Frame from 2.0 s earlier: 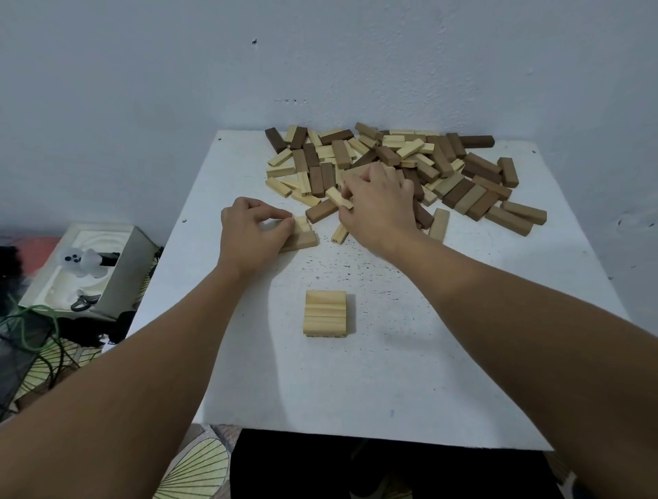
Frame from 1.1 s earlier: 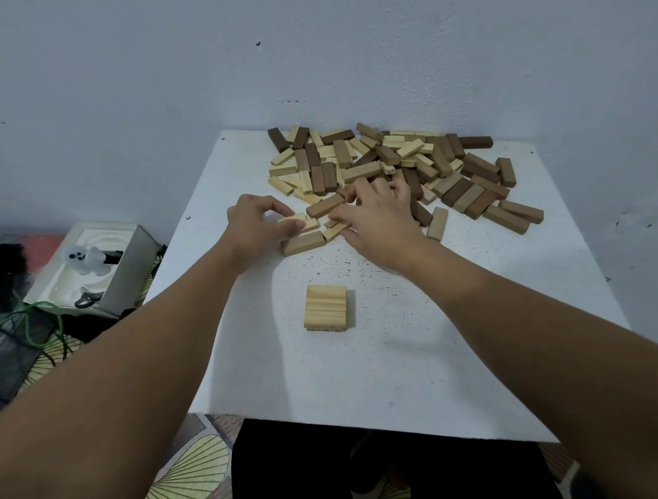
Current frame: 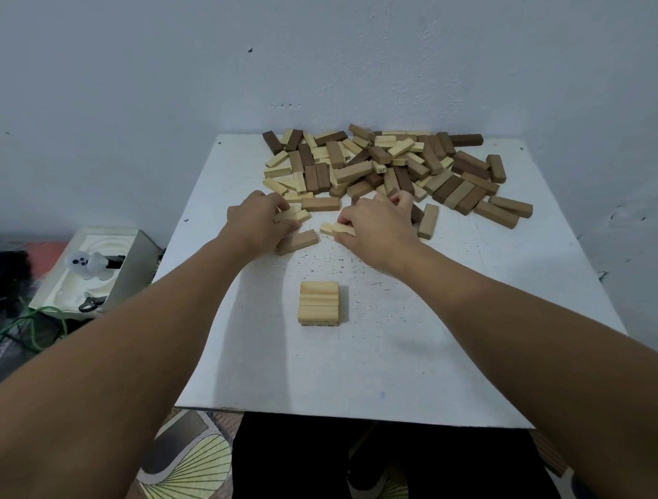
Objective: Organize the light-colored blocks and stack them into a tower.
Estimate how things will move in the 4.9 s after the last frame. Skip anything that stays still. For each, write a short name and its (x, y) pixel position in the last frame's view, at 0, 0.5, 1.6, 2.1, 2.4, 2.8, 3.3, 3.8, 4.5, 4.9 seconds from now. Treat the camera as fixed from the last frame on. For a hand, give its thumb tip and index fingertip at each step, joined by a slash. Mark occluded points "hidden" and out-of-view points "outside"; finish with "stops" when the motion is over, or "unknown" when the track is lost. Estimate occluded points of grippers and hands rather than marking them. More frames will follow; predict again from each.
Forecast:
light wooden block: (298, 216) (305, 217) (424, 302) (443, 308) (439, 305) (442, 307) (441, 309) (442, 312) (309, 286) (305, 294)
light wooden block: (331, 229) (338, 231) (445, 305) (455, 307) (453, 307) (455, 308) (454, 311) (455, 314) (324, 288) (319, 295)
light wooden block: (344, 228) (348, 231) (471, 296) (470, 310) (470, 311) (469, 312) (468, 314) (471, 316) (338, 289) (332, 295)
left hand: (298, 216)/(286, 206) (300, 215)/(298, 217) (425, 315)/(425, 293) (447, 332)/(439, 291) (448, 332)/(436, 291) (450, 333)/(445, 293) (449, 334)/(449, 297) (457, 340)/(454, 300) (323, 310)/(327, 266) (316, 313)/(321, 272)
right hand: (334, 225)/(340, 222) (340, 226)/(351, 228) (464, 288)/(467, 281) (479, 328)/(465, 286) (472, 330)/(466, 291) (468, 332)/(466, 292) (464, 334)/(462, 290) (459, 333)/(460, 290) (328, 311)/(327, 265) (324, 315)/(321, 275)

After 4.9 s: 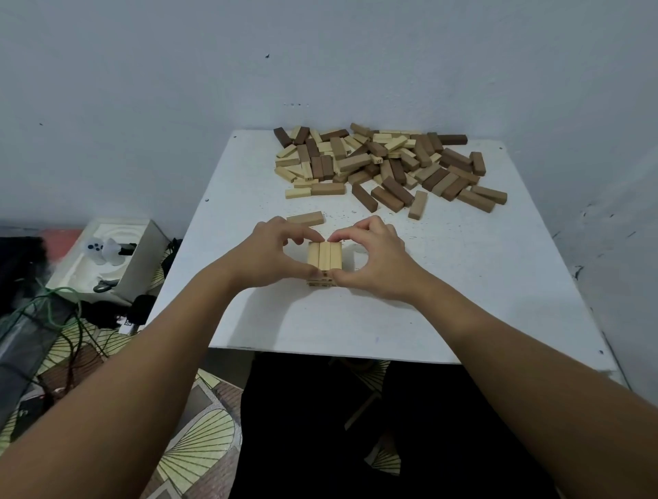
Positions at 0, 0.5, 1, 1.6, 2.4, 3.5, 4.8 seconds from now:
tan wooden block: (306, 219) (306, 219) (306, 219) (306, 219) (306, 219) (306, 222) (341, 207)
left hand: (322, 270)/(327, 238) (320, 284)/(317, 233) (312, 278)/(316, 245) (316, 280)/(318, 245) (317, 280)/(320, 247) (296, 187)/(301, 177) (296, 189)/(289, 179)
right hand: (329, 272)/(327, 240) (330, 280)/(332, 234) (335, 279)/(336, 242) (330, 281)/(335, 241) (328, 280)/(333, 243) (316, 208)/(314, 208) (315, 172)/(308, 173)

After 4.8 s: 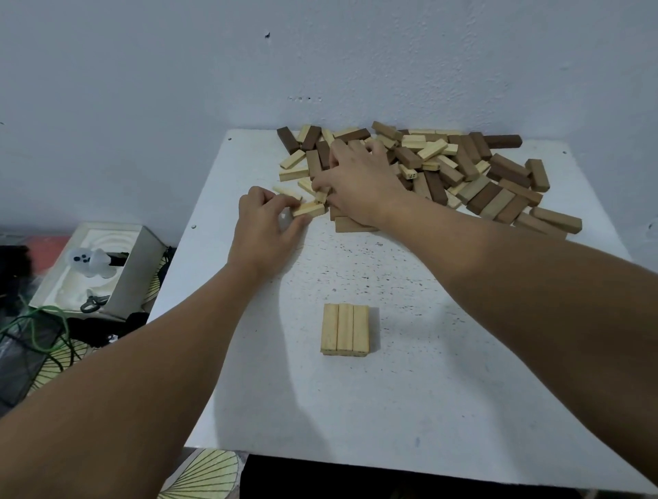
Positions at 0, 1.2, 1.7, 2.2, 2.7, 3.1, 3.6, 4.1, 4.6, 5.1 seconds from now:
light wooden block: (308, 210) (441, 276) (484, 329) (500, 337) (488, 346) (468, 332) (467, 330) (467, 328) (477, 328) (475, 329)
light wooden block: (314, 213) (430, 261) (481, 317) (492, 329) (492, 331) (492, 331) (490, 322) (474, 326) (482, 327) (483, 328)
light wooden block: (320, 194) (468, 301) (503, 330) (509, 336) (506, 344) (503, 338) (504, 340) (500, 331) stops
left hand: (306, 213)/(297, 199) (427, 279)/(417, 250) (499, 328)/(465, 309) (494, 347)/(477, 336) (486, 331)/(458, 347) (462, 312)/(452, 297) (491, 337)/(489, 318) (459, 328)/(455, 315) (472, 329)/(466, 309) (507, 355)/(467, 304)
right hand: (330, 190)/(320, 190) (459, 300)/(473, 288) (513, 350)/(502, 302) (507, 356)/(505, 316) (495, 366)/(513, 325) (496, 358)/(503, 309) (498, 359)/(502, 315) (497, 346)/(499, 299) (488, 346)/(494, 297) (522, 335)/(502, 307)

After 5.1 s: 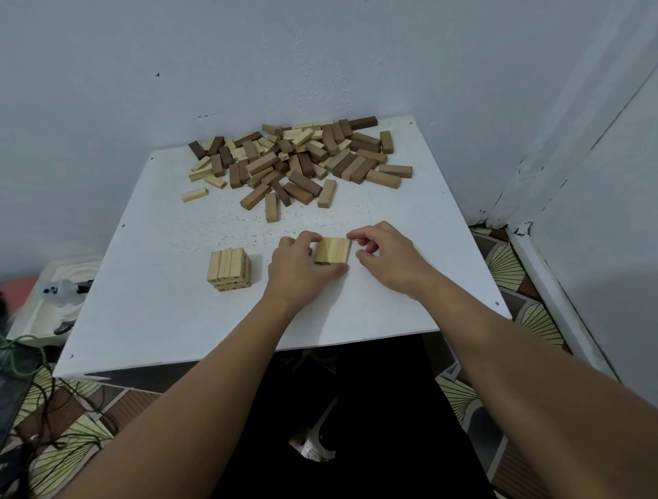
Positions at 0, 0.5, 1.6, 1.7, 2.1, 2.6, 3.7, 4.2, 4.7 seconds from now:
light wooden block: (342, 250) (331, 263) stops
left hand: (347, 263)/(323, 237) (323, 277)/(317, 230) (318, 274)/(311, 265) (318, 274)/(311, 265) (319, 274)/(310, 260) (319, 273)/(310, 259) (320, 268)/(296, 235) (321, 270)/(312, 242) (326, 270)/(318, 240)
right hand: (362, 250)/(348, 234) (346, 264)/(348, 246) (342, 263)/(342, 250) (342, 263)/(341, 250) (341, 262)/(341, 249) (339, 264)/(345, 256) (341, 263)/(345, 231) (342, 260)/(333, 230) (340, 266)/(330, 237)

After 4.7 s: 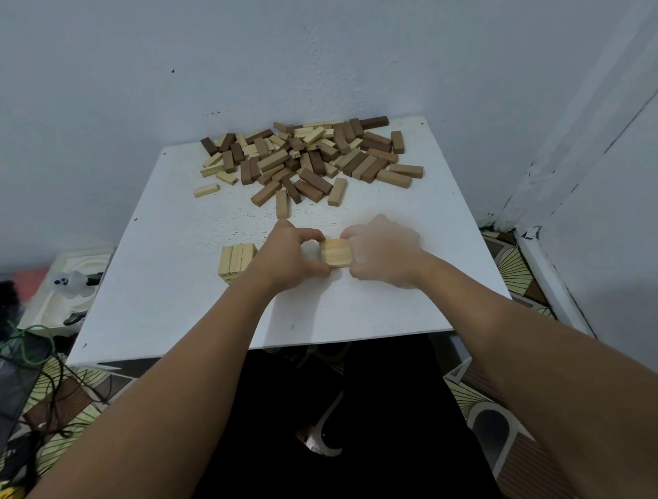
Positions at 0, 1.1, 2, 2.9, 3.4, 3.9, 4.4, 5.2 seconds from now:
light wooden block: (336, 244) (229, 244) (230, 248) (229, 246) (229, 246) (225, 247) (220, 247) (229, 247)
light wooden block: (337, 252) (229, 253) (231, 257) (232, 256) (232, 256) (228, 256) (221, 256) (231, 257)
light wooden block: (338, 261) (230, 262) (232, 266) (233, 266) (233, 266) (229, 266) (223, 267) (232, 266)
left hand: (335, 268)/(328, 237) (222, 266)/(224, 236) (222, 271)/(223, 239) (196, 227)/(197, 210) (159, 225)/(207, 227) (168, 235)/(218, 231) (162, 232)/(218, 230) (216, 288)/(226, 242)
right hand: (350, 264)/(340, 235) (240, 266)/(235, 235) (242, 272)/(235, 240) (256, 230)/(258, 208) (256, 225)/(255, 217) (252, 231)/(224, 238) (247, 235)/(213, 251) (233, 282)/(240, 237)

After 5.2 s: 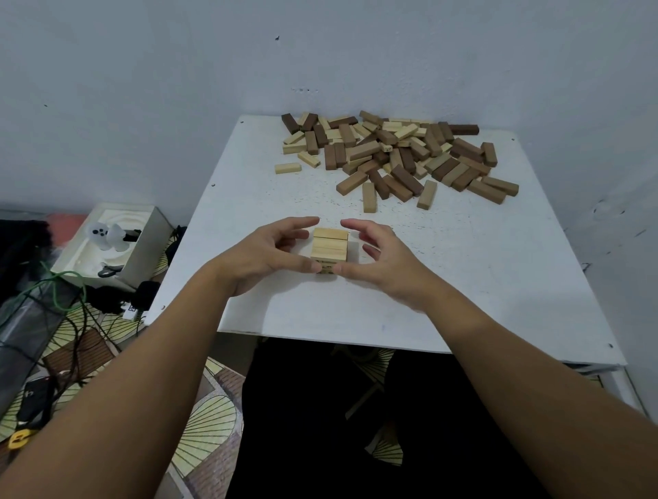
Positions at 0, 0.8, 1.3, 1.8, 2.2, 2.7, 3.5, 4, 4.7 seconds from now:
stack of light wooden blocks: (328, 268) (328, 268) (328, 268) (328, 268) (328, 268) (328, 268) (328, 268) (328, 268) (243, 250)
light wooden block: (330, 234) (330, 234) (331, 233) (331, 233) (331, 233) (331, 233) (331, 233) (331, 233) (248, 222)
light wooden block: (330, 244) (329, 243) (330, 243) (330, 243) (330, 243) (330, 243) (330, 243) (330, 243) (247, 232)
light wooden block: (329, 254) (329, 253) (329, 253) (329, 253) (329, 253) (329, 253) (329, 253) (329, 253) (246, 241)
left hand: (317, 274)/(321, 227) (315, 266)/(321, 234) (313, 280)/(314, 231) (322, 275)/(324, 233) (323, 279)/(322, 234) (329, 276)/(326, 235) (330, 270)/(322, 232) (296, 267)/(293, 227) (245, 260)/(250, 225)
right hand: (333, 271)/(339, 225) (335, 269)/(337, 229) (338, 274)/(346, 221) (346, 278)/(344, 238) (342, 278)/(342, 238) (332, 274)/(340, 235) (331, 272)/(337, 235) (297, 266)/(304, 234) (250, 260)/(261, 228)

